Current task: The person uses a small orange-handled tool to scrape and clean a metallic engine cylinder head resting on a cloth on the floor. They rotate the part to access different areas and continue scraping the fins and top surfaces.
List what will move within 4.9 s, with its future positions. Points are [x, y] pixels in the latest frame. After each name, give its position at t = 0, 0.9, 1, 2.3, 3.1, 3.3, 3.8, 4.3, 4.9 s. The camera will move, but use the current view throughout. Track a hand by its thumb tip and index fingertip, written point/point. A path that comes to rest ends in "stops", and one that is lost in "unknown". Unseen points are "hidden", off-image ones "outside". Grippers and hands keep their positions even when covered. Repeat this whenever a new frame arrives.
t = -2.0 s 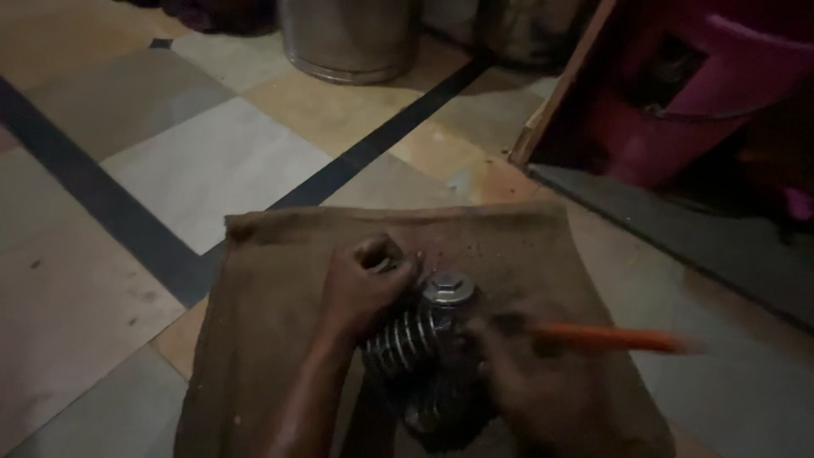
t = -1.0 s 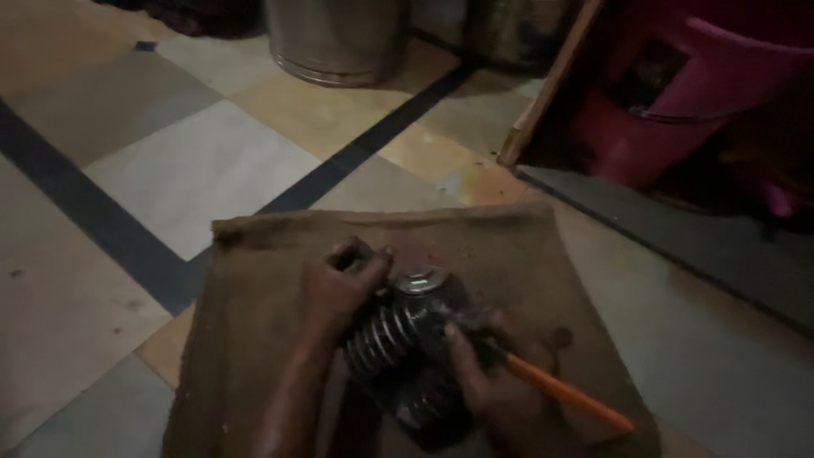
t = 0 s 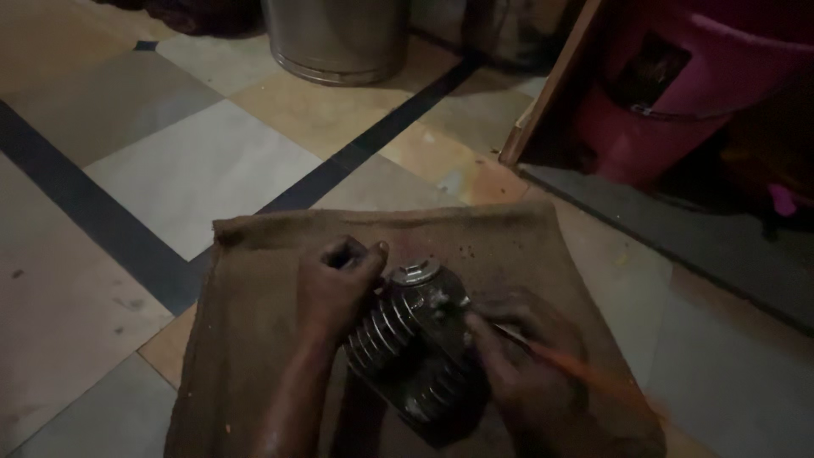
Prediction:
orange-handled knife: [553, 356] [537, 336] [532, 329] [546, 291] [541, 294] [545, 300] [527, 285] [537, 291] [549, 287]
right hand: [473, 321]/[476, 316] [459, 333]/[455, 317] [461, 346]/[459, 341] [473, 312]/[475, 308] [473, 323]/[473, 324] [480, 302]/[478, 305] [474, 323]/[480, 333] [480, 320]/[473, 321] [485, 316]/[477, 318]

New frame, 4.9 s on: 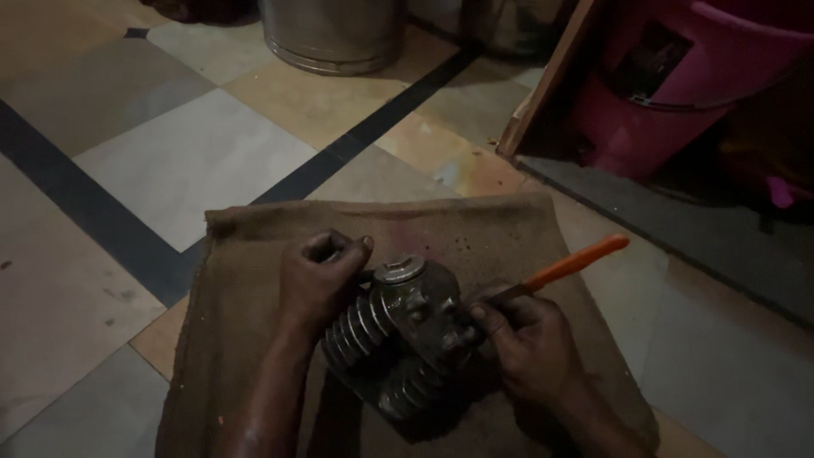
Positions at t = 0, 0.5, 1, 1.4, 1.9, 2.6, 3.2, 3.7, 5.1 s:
orange-handled knife: [541, 279] [512, 276] [513, 292] [536, 287] [519, 279] [513, 274] [510, 271] [509, 268] [505, 258]
left hand: [367, 242]/[357, 263] [370, 244]/[361, 262] [370, 246]/[358, 266] [371, 256]/[362, 267] stops
right hand: [477, 307]/[469, 310] [458, 328]/[481, 344] [476, 333]/[473, 321] [467, 311]/[463, 308] [455, 309]/[452, 306] [446, 304]/[441, 310] stops

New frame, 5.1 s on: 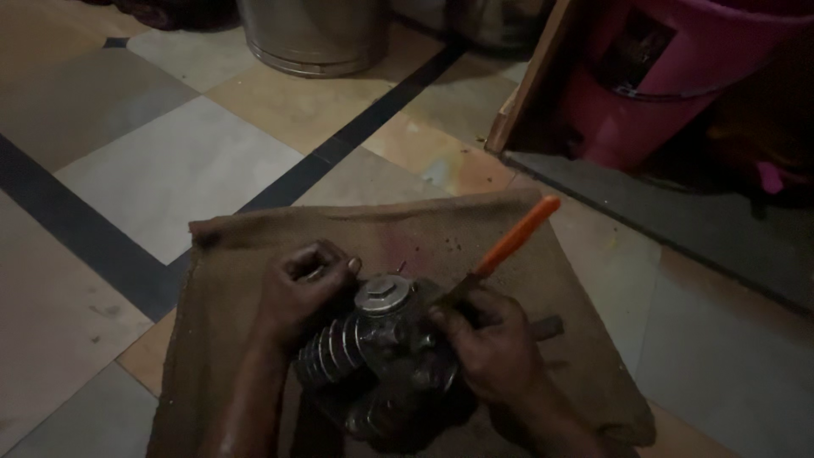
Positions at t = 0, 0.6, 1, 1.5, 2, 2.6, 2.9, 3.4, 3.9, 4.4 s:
finned metal engine cylinder head: [380, 356] [381, 363] [384, 364] [380, 362] [388, 366] [384, 375] [375, 375] [371, 368] stops
orange-handled knife: [490, 263] [462, 306] [501, 265] [493, 269] [477, 301] [553, 280] [483, 384] hidden hidden hidden
left hand: [351, 267]/[347, 277] [363, 273]/[357, 281] [363, 269]/[351, 284] [358, 266]/[348, 280] [357, 261]/[353, 274] [361, 281]/[357, 276] [353, 273]/[352, 278] [346, 268]/[347, 270] stops
right hand: [432, 314]/[432, 319] [426, 354]/[424, 349] [450, 314]/[442, 309] [444, 322]/[445, 319] [548, 332]/[535, 331] [606, 263]/[576, 267] [495, 311]/[496, 304] [465, 379]/[442, 348] [449, 389]/[425, 357] [437, 378]/[419, 344]

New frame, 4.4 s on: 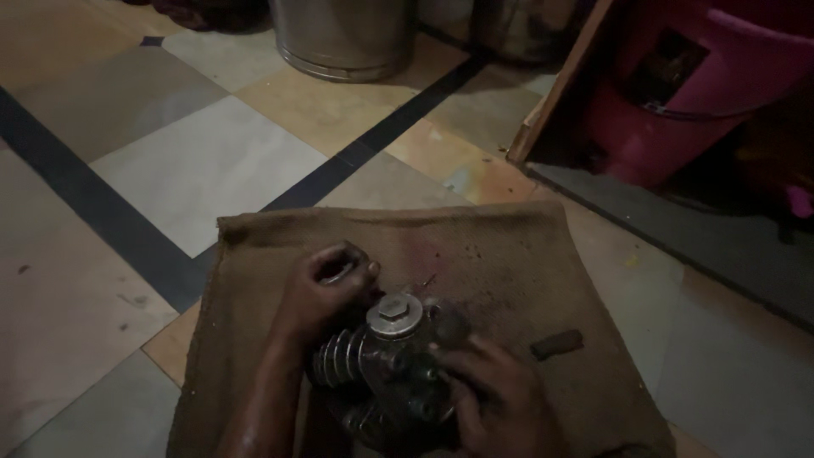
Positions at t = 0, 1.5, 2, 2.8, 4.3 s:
orange-handled knife: hidden [557, 348] [524, 335] [515, 333] [535, 328]
left hand: [372, 271]/[367, 277] [360, 266]/[362, 265] [364, 261]/[366, 265] [364, 265]/[364, 268] [401, 272]/[397, 268]
right hand: [459, 383]/[442, 348] [561, 301]/[533, 285] [455, 334]/[450, 319] [433, 339]/[432, 334] [450, 355]/[449, 339]

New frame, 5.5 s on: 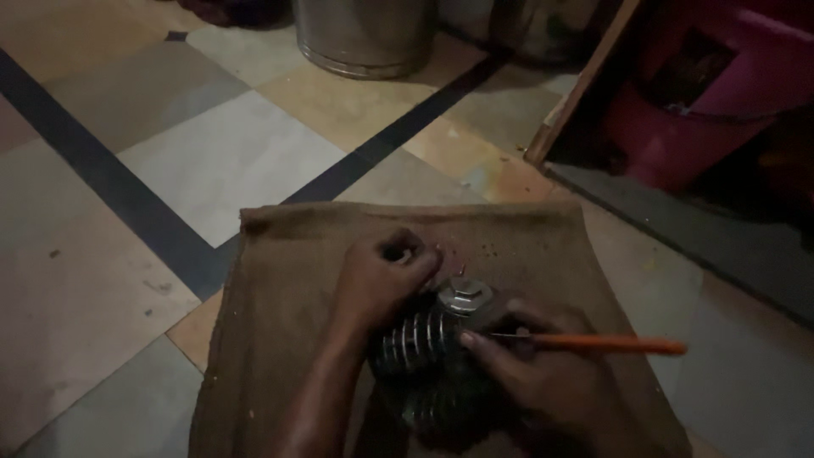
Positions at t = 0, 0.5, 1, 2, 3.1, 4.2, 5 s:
finned metal engine cylinder head: [436, 361] [443, 369] [441, 368] [440, 350] [418, 332] [424, 318] [418, 317]
orange-handled knife: [560, 342] [560, 349] [562, 380] [659, 309] [633, 348] [569, 335] [556, 315]
left hand: [435, 255]/[427, 258] [449, 265]/[442, 261] [449, 269]/[440, 265] [412, 241]/[412, 255] [361, 244]/[370, 258] [424, 275]/[389, 245] [408, 277]/[386, 252]
right hand: [486, 357]/[471, 337] [482, 359]/[484, 342] [467, 365]/[478, 353] [547, 346]/[537, 312] [548, 340]/[545, 350] [493, 320]/[492, 306] [500, 313]/[497, 329]

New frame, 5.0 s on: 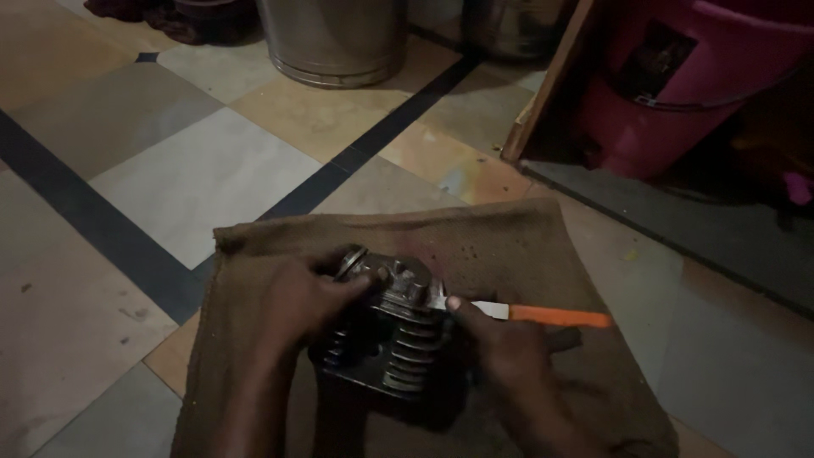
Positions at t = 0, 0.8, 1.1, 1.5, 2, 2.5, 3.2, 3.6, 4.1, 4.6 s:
orange-handled knife: [521, 313] [559, 319] [553, 315] [564, 325] [523, 337] [404, 447] stops
small dark abrasive strip: [560, 340] [560, 340] [560, 340] [560, 340] [560, 340] [535, 328] [465, 331] [456, 301] [461, 340] [459, 314]
left hand: [370, 285]/[350, 261] [382, 274]/[357, 255] [366, 282]/[342, 269] [369, 289]/[326, 314] [377, 273]/[356, 259] [382, 268]/[370, 243] stops
right hand: [467, 315]/[466, 330] [481, 303]/[481, 307] [475, 308]/[483, 306] [484, 322]/[474, 295] [498, 395]/[493, 385] [543, 334]/[541, 331] [440, 306]/[459, 318] [436, 295]/[451, 309] [429, 298]/[447, 299] [442, 311]/[458, 315]

